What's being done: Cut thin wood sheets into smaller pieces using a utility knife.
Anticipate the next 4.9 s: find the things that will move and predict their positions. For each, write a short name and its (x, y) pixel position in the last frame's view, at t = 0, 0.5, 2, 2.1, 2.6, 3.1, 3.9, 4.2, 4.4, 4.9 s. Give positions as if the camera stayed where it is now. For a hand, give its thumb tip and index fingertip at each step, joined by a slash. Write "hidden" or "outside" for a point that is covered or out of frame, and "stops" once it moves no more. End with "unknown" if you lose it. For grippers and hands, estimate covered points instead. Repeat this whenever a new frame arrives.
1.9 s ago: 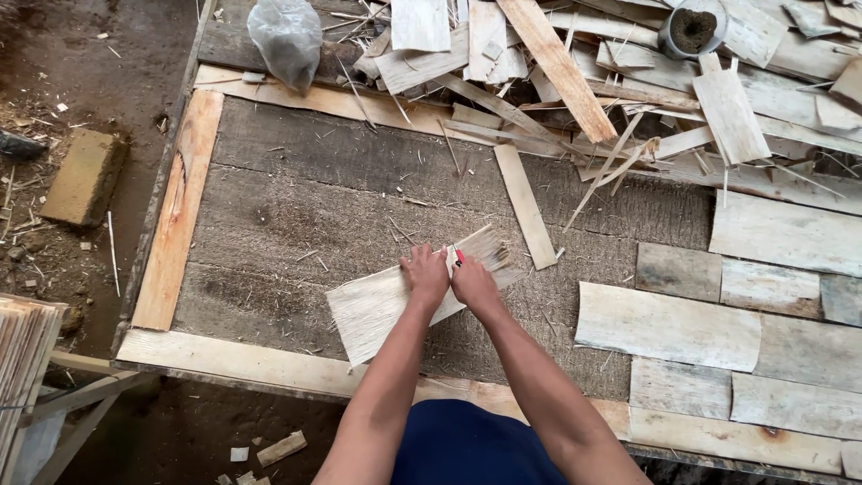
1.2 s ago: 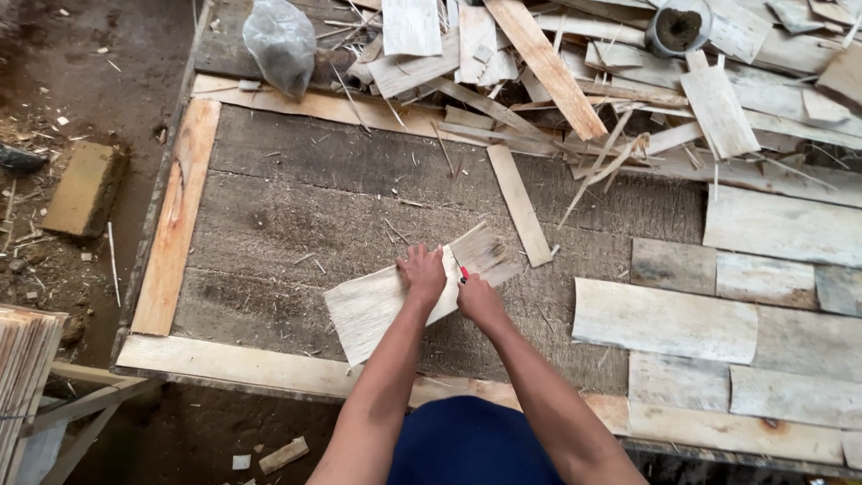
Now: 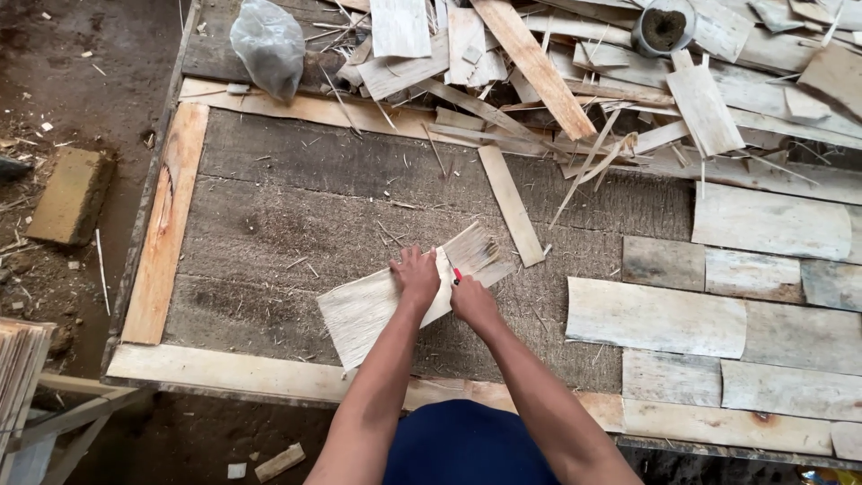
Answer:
red utility knife: (457, 275) (446, 257) (448, 257) (447, 259) (463, 293) (492, 313) (445, 278) (452, 257) (443, 255) (439, 256)
pale thin wood sheet: (391, 302) (390, 304) (390, 304) (390, 304) (384, 306) (371, 304) (376, 298) stops
right hand: (448, 287)/(461, 295) (439, 265)/(452, 274) (437, 270)/(450, 277) (440, 270)/(452, 277) (454, 299)/(463, 312) (480, 322)/(488, 335) (438, 294)/(448, 311) (441, 268)/(454, 277) (434, 265)/(446, 274) (429, 269)/(440, 278)

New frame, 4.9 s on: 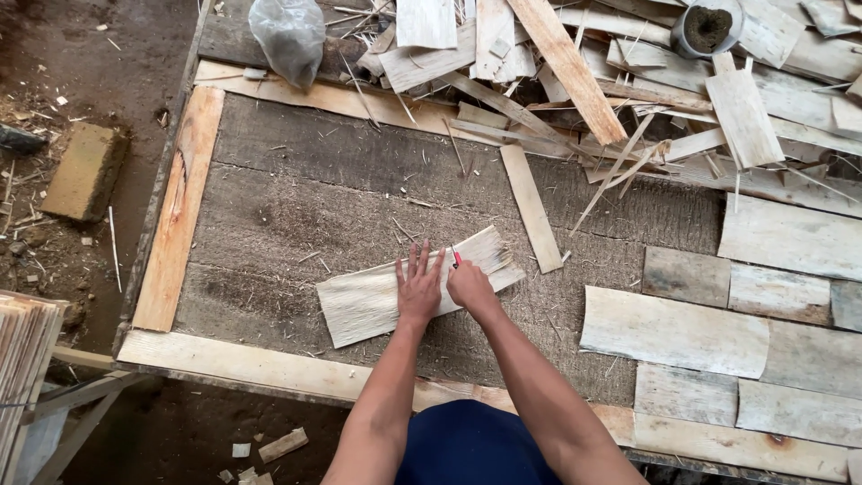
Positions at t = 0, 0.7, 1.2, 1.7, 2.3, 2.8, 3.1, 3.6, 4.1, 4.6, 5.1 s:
left hand: (438, 271)/(444, 248) (433, 274)/(442, 248) (436, 273)/(427, 263) stops

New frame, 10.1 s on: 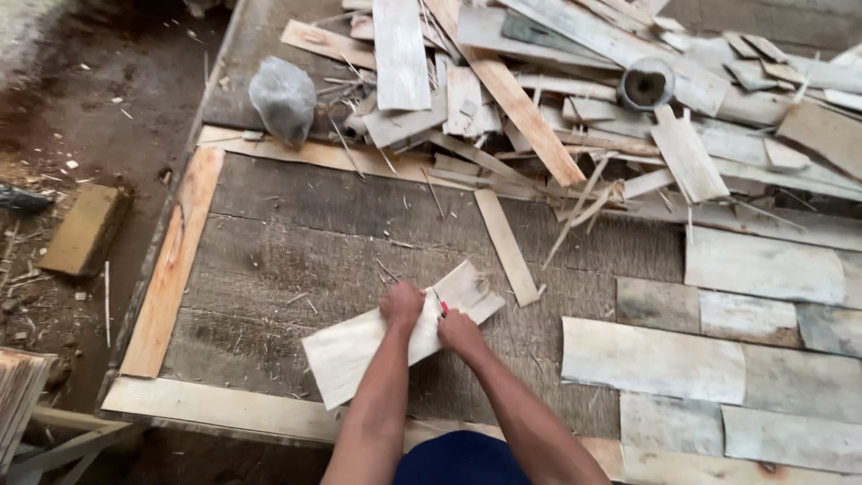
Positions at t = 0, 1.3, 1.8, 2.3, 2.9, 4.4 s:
red utility knife: (443, 309) (656, 351) hidden hidden (559, 421) (476, 319)
pale thin wood sheet: (373, 345) (541, 390) (558, 396) (543, 406) (488, 409) (389, 323)
small ragged wood offcut: hidden (594, 373) (656, 382) (612, 356) (523, 339) (477, 284)
left hand: (419, 292)/(415, 298) (586, 348)/(590, 348) (628, 371)/(626, 368) (616, 397)/(588, 351) (535, 458)/(524, 357) (444, 321)/(458, 288)
right hand: (437, 316)/(450, 323) (616, 345)/(612, 346) (683, 367)/(683, 360) (625, 337)/(636, 319) (546, 331)/(541, 324) (463, 337)/(471, 335)

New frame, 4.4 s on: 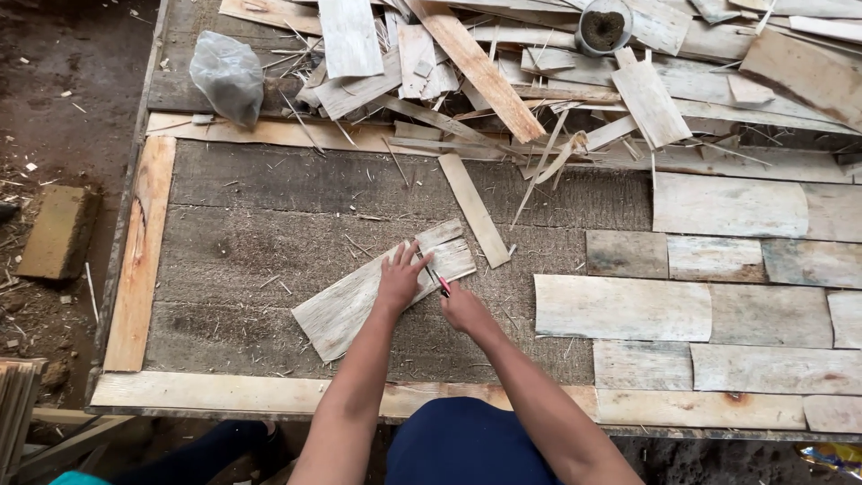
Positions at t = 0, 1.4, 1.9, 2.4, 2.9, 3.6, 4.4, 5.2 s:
red utility knife: (443, 286) (453, 315) (458, 328) (467, 358) stops
small ragged wood offcut: (447, 252) (447, 252) (447, 252) (455, 256) (442, 251) (556, 67) stops
left hand: (420, 290)/(431, 257) (422, 293)/(433, 258) (427, 296)/(414, 247) (443, 278)/(443, 232) (415, 244)/(408, 230) (401, 295)/(379, 256) (400, 295)/(379, 259) (373, 265)/(375, 257)
right hand: (436, 304)/(445, 301) (445, 327)/(458, 327) (450, 337)/(467, 328) (461, 283)/(478, 274) (469, 239)/(470, 231) (513, 239)/(520, 243) (511, 171)/(517, 166) (497, 246)/(500, 245)

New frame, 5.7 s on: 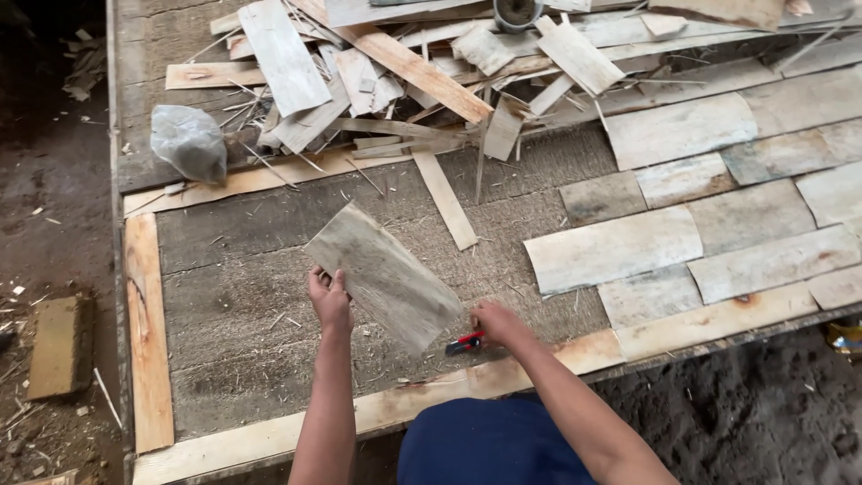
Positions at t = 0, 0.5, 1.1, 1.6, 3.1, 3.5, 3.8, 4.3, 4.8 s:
red utility knife: (469, 341) (484, 310) (600, 310) (592, 327) (437, 283) (439, 288) (447, 306) (445, 290) (438, 283)
pale thin wood sheet: (384, 278) (390, 280) (493, 305) (425, 315) (377, 318) stops
left hand: (338, 270)/(325, 265) (349, 311)/(332, 311) (444, 326)/(430, 322) (405, 350)/(382, 366) (431, 317)/(423, 292) stops
right hand: (483, 346)/(477, 327) (488, 332)/(483, 321) (577, 302)/(576, 297) (571, 323)/(576, 324) (432, 294)/(445, 294) (435, 302)/(446, 301) (445, 324)/(454, 324) (440, 300)/(452, 299) (432, 298)/(446, 296)

